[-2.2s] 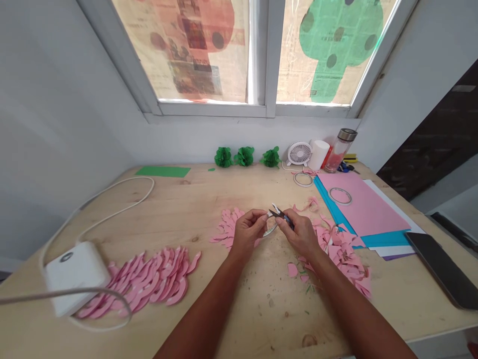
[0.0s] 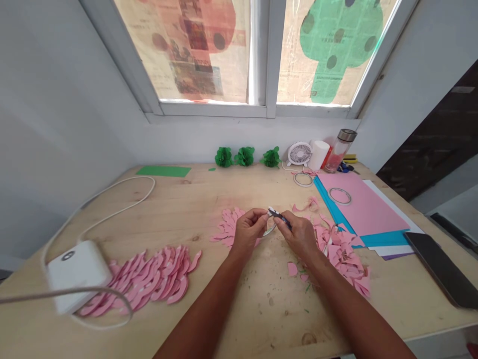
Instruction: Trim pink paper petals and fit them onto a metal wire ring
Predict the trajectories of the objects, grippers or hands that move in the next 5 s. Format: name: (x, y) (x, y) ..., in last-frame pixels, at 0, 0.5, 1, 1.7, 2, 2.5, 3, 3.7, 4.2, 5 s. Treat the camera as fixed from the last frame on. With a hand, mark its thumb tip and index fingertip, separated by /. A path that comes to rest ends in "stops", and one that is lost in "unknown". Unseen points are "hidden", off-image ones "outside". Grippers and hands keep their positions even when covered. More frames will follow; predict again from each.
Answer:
small thread snips: (280, 216) (290, 209) (302, 203) (295, 205) (285, 212) (275, 221) (273, 224) stops
thin silvery ring: (267, 223) (268, 219) (277, 220) (276, 214) (275, 218) stops
left hand: (270, 217)/(267, 216) (271, 218)/(271, 215) (288, 232)/(291, 217) (285, 220)/(287, 217) (265, 219)/(267, 216) (261, 218)/(261, 213) (260, 219)/(262, 218) (257, 220)/(259, 220) (259, 223)/(258, 212) (260, 223)/(261, 213)
right hand: (276, 220)/(278, 223) (285, 213)/(288, 216) (297, 204)/(298, 209) (291, 209)/(295, 212) (281, 216)/(287, 218) (273, 225)/(277, 221) (269, 229)/(276, 226) stops

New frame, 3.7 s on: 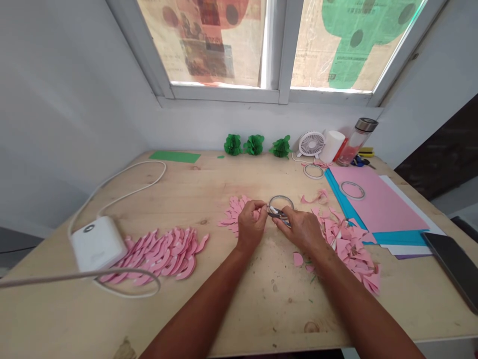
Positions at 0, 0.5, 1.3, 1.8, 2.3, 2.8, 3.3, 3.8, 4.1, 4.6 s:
left hand: (264, 208)/(266, 208) (266, 211)/(266, 200) (267, 212)/(269, 201) (265, 213)/(267, 200) (266, 214)/(268, 198) (267, 212)/(270, 199) (263, 210)/(255, 189) (266, 214)/(266, 192) (265, 215)/(268, 193) (265, 215)/(271, 194)

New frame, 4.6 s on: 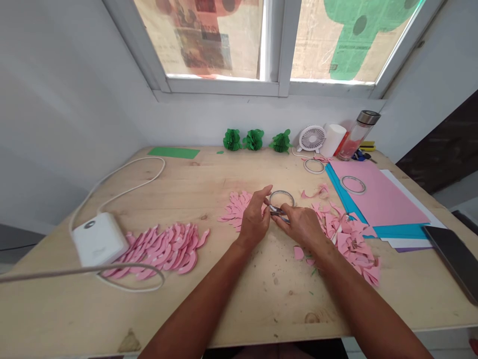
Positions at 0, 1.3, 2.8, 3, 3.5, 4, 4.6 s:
small thread snips: (280, 212) (288, 207) (298, 208) stops
curved pink paper petal: hidden hidden hidden (258, 226) (266, 231) (267, 232) (268, 234)
left hand: (266, 209)/(271, 188) (260, 205)/(256, 182) (249, 198)/(238, 183) (247, 198)/(237, 183) (250, 200)/(241, 184) stops
right hand: (275, 217)/(282, 215) (285, 210)/(292, 207) (270, 222)/(269, 219) (264, 228)/(263, 223) (267, 223)/(272, 225) (271, 222)/(272, 222) (273, 222)/(272, 224)

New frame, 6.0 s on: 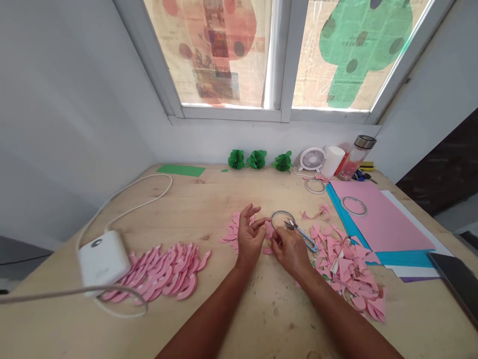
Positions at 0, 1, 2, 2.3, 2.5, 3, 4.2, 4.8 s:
left hand: (265, 226)/(252, 205) (268, 225)/(257, 206) (269, 231)/(263, 207) (271, 232)/(268, 209) (272, 232)/(269, 210) (271, 233)/(270, 210) (264, 229)/(260, 207) (273, 232)/(271, 212)
right hand: (276, 239)/(275, 242) (282, 231)/(278, 229) (278, 233)/(273, 231) (277, 232)/(273, 231) (277, 232)/(274, 232) (277, 231)/(273, 229) (278, 231)/(273, 222) (278, 232)/(275, 229)

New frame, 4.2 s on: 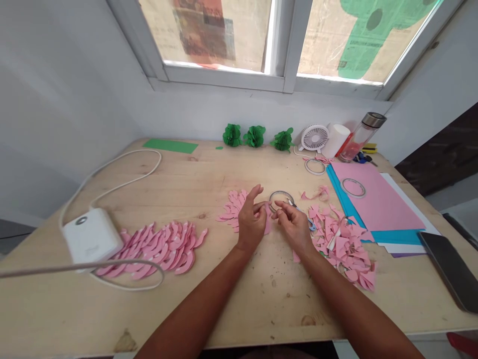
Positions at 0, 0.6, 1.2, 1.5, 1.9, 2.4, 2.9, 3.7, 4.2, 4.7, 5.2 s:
curved pink paper petal: (268, 219) (274, 222) (279, 213) (280, 214) (280, 214) (279, 215) (281, 217) (280, 218) (273, 212) (277, 213) (279, 210)
left hand: (264, 209)/(260, 188) (273, 213)/(272, 193) (274, 214)/(272, 193) (276, 215)/(274, 193) (277, 215)/(275, 193) (279, 214)/(269, 189) (281, 218)/(274, 192) (279, 219)/(274, 191) (273, 209)/(262, 188) (274, 209)/(264, 190) (275, 211)/(266, 191)
right hand: (278, 212)/(273, 203) (278, 213)/(275, 210) (283, 208)/(282, 208) (282, 208)/(282, 208) (282, 208)/(281, 208) (283, 208)/(284, 211) (292, 203)/(289, 198) (289, 206)/(287, 205) (282, 209)/(283, 198) (285, 207)/(292, 192) (288, 205)/(292, 193)

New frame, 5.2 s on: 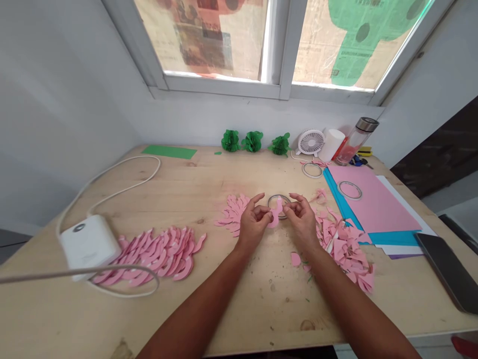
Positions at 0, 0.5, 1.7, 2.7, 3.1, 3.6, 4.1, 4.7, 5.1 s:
curved pink paper petal: (276, 213) (272, 208) (273, 211) (273, 210) (272, 210) stops
left hand: (273, 214)/(264, 195) (267, 211)/(258, 194) (273, 215)/(261, 195) (273, 215)/(260, 195) (270, 214)/(256, 195) stops
right hand: (285, 208)/(289, 196) (276, 214)/(272, 213) (277, 215)/(273, 213) (277, 215)/(272, 214) (276, 217)/(269, 213) (272, 220)/(265, 211) (277, 215)/(272, 208) (276, 217)/(270, 212) (276, 217)/(270, 212)

